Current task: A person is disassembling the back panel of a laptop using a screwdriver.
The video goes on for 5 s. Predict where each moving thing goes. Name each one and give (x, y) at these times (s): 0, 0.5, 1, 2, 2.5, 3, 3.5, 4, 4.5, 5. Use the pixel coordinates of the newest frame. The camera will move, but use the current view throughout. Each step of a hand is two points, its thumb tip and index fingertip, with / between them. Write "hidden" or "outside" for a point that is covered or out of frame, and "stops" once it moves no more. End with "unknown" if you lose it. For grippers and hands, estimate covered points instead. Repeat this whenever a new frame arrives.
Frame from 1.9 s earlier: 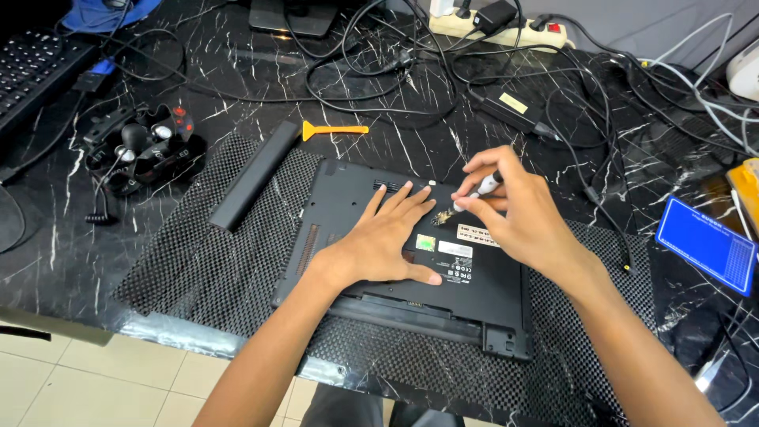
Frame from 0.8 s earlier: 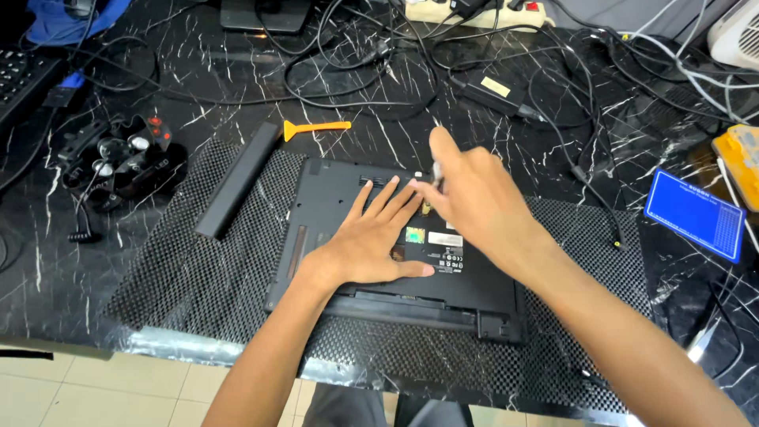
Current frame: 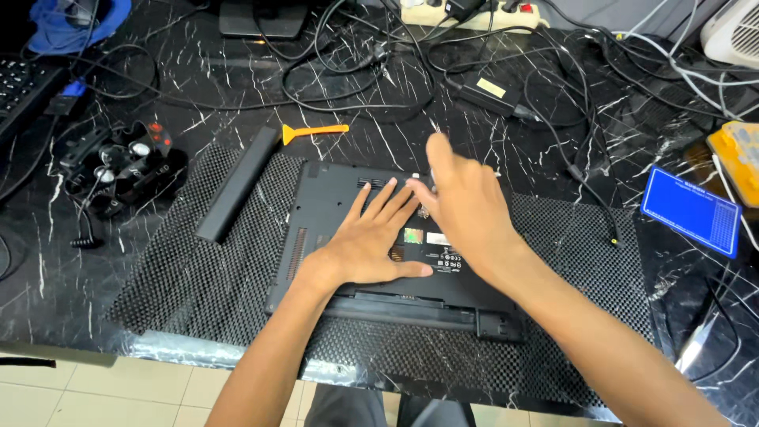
black and white precision screwdriver: (432, 181) (427, 185) (424, 178) (434, 183) (432, 177) (524, 191) (603, 212) (632, 209) (650, 212) (644, 216)
left hand: (436, 276)/(415, 202) (438, 278)/(417, 203) (436, 275)/(415, 199) (433, 275)/(415, 200) (433, 276)/(417, 197) (461, 214)/(469, 204) (515, 218)/(521, 218) (506, 185)/(508, 180) (493, 187)/(491, 181) (493, 198)/(480, 187)
right hand: (419, 185)/(434, 164) (415, 194)/(421, 173) (417, 196)/(417, 176) (421, 183)/(436, 165) (427, 194)/(426, 165) (499, 197)/(534, 165) (582, 211)/(626, 181) (618, 205)/(670, 180) (637, 206)/(712, 205) (630, 209)/(698, 215)

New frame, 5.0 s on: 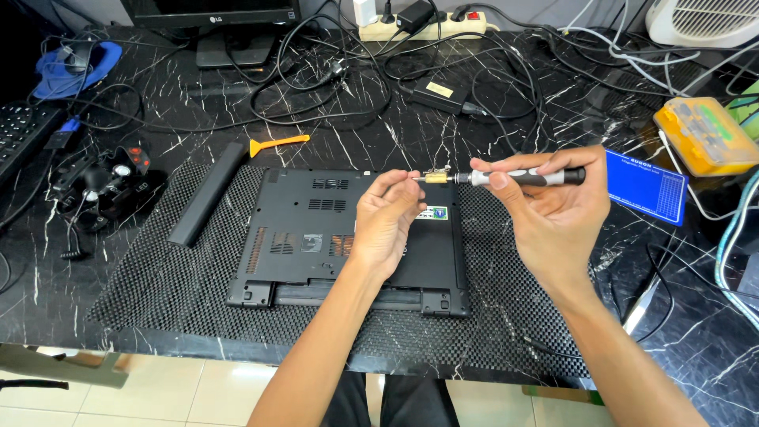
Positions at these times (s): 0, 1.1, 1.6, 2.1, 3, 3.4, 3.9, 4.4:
black and white precision screwdriver: (504, 178) (517, 163) (493, 179) (471, 179) (465, 175) (463, 175) (464, 169) (466, 168)
left hand: (416, 184)/(407, 176) (429, 197)/(415, 154) (465, 246)/(451, 191) (463, 245)/(452, 197) (462, 249)/(445, 190) stops
right hand: (493, 173)/(544, 171) (518, 155)/(564, 147) (480, 182)/(501, 152) (462, 180)/(476, 159) (452, 177)/(473, 156) (444, 177)/(459, 157) (450, 185)/(457, 160) (446, 185)/(460, 165)

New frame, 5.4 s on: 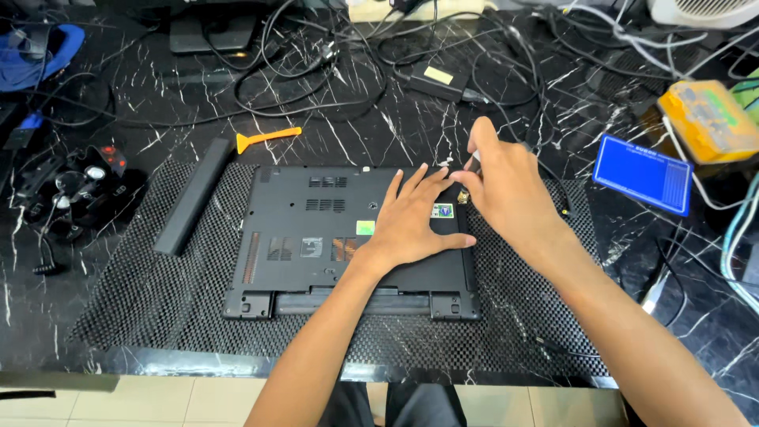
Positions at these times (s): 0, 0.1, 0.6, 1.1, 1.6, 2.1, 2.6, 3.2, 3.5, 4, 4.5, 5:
black and white precision screwdriver: (472, 167) (478, 162) (438, 162) (303, 176) (317, 189) (316, 199) (315, 207) (304, 211) (310, 209) (316, 210) (281, 178) (230, 174)
left hand: (474, 245)/(452, 182) (475, 243)/(453, 184) (394, 194)/(400, 190) (234, 210)/(240, 204) (232, 214)/(232, 212) (234, 228)/(200, 245) (229, 231)/(199, 260) (225, 235)/(203, 270) (229, 238)/(211, 271) (236, 240)/(216, 271) (245, 235)/(216, 213) (253, 244)/(225, 206)
right hand: (460, 172)/(473, 152) (462, 175)/(475, 149) (413, 164)/(450, 145) (292, 169)/(325, 150) (314, 177)/(344, 167) (323, 185)/(350, 177) (319, 198)/(354, 183) (306, 203)/(344, 191) (311, 203)/(348, 189) (317, 203)/(352, 191) (276, 177)/(293, 146) (221, 182)/(219, 156)

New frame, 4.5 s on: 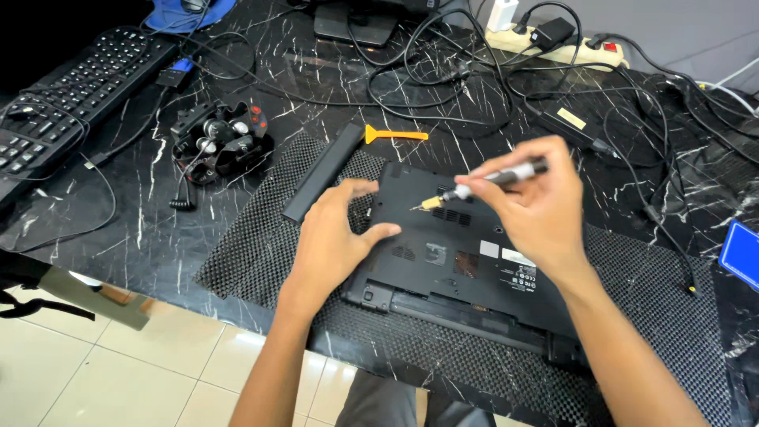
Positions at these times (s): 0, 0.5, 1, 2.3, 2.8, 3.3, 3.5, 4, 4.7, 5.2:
black and white precision screwdriver: (480, 185) (409, 167) (381, 166) (378, 170) (378, 169) (382, 167) (405, 178) (533, 228) (594, 263) (588, 265)
left hand: (399, 227)/(377, 199) (396, 237)/(366, 192) (394, 236)/(366, 195) (401, 237)/(358, 181) (400, 235)/(362, 183) (401, 238)/(364, 189) (389, 220)/(379, 194) (448, 246)/(464, 246) (484, 245)/(488, 245) (476, 259)/(462, 257)
right hand: (472, 183)/(511, 159) (396, 172)/(406, 147) (377, 172)/(369, 154) (369, 171)/(379, 139) (365, 176)/(380, 134) (372, 179)/(379, 151) (391, 187)/(407, 162) (519, 235)/(557, 207) (587, 264)/(644, 262) (592, 265)/(644, 268)

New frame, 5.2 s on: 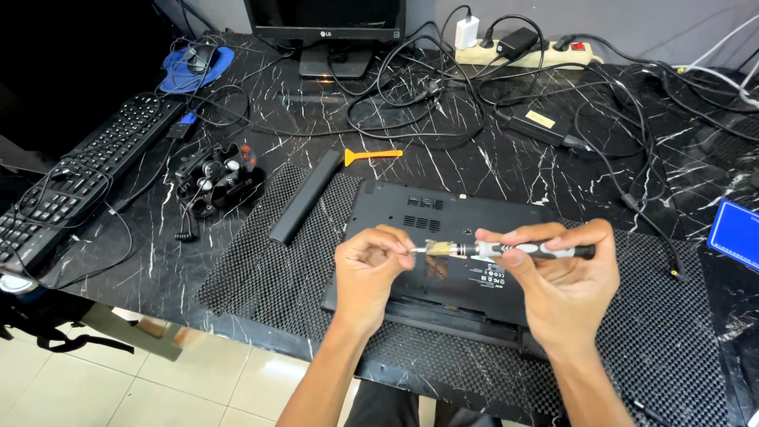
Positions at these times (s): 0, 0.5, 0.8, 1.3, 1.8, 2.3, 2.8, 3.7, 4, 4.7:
black and white precision screwdriver: (504, 250) (491, 262) (486, 261) (481, 238) (410, 191) (385, 187) (379, 184) stops
left hand: (420, 257)/(404, 256) (408, 252)/(397, 256) (401, 256)/(395, 255) (400, 265)/(392, 224) (410, 261)/(380, 203) (406, 264)/(372, 202) stops
right hand: (509, 250)/(551, 248) (494, 265)/(547, 267) (487, 264)/(537, 263) (495, 229)/(533, 224) (402, 198)/(411, 174) (382, 195)/(379, 175) (369, 184)/(378, 163) (372, 202)/(369, 181) (371, 189)/(377, 171) (372, 197)/(371, 179)

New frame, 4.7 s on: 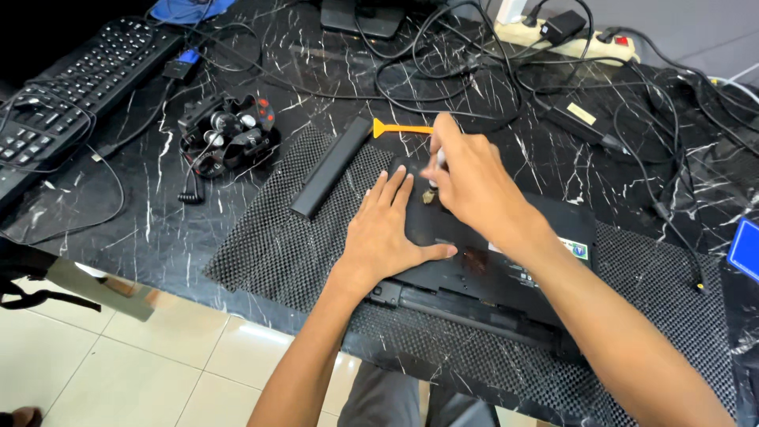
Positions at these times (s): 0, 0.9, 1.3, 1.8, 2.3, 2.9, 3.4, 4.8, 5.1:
black and white precision screwdriver: (438, 167) (442, 171) (438, 171) (505, 194) (550, 254) (541, 253) (570, 254) (546, 141) (493, 121)
left hand: (457, 260)/(409, 184) (456, 261)/(410, 185) (462, 261)/(412, 184) (447, 229)/(452, 211) (480, 259)/(487, 262) (473, 245)/(470, 250) (463, 235)/(458, 226) (449, 194)/(437, 145) (450, 187)/(444, 159)
right hand: (426, 181)/(430, 161) (432, 176)/(444, 153) (429, 182)/(436, 155) (479, 183)/(520, 175) (544, 256)/(572, 239) (536, 250)/(568, 245) (573, 251)/(626, 260) (538, 145)/(579, 98) (491, 133)/(493, 85)

